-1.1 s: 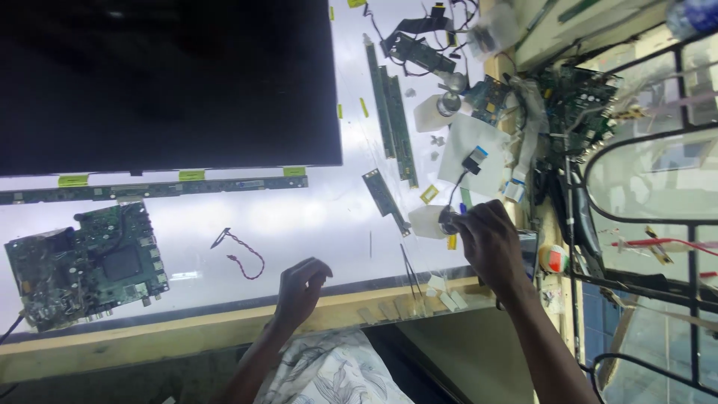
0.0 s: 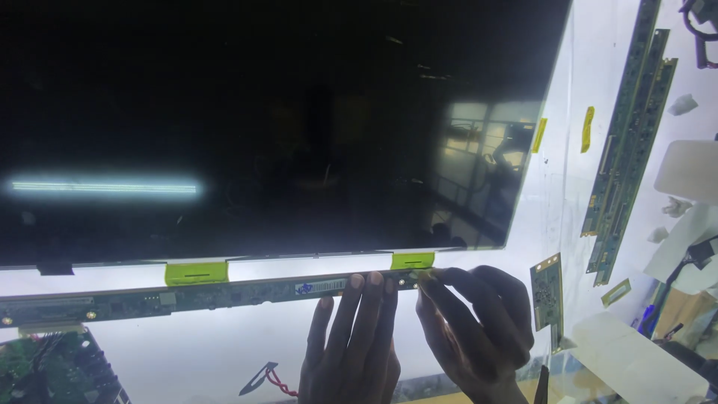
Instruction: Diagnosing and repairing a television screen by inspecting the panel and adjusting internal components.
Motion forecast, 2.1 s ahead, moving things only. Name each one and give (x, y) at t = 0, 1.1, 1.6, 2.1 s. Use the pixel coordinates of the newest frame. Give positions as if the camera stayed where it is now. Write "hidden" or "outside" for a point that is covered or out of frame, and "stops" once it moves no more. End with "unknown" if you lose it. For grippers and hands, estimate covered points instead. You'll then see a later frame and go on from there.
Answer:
small white cotton wad: (422, 275) hidden hidden (474, 275)

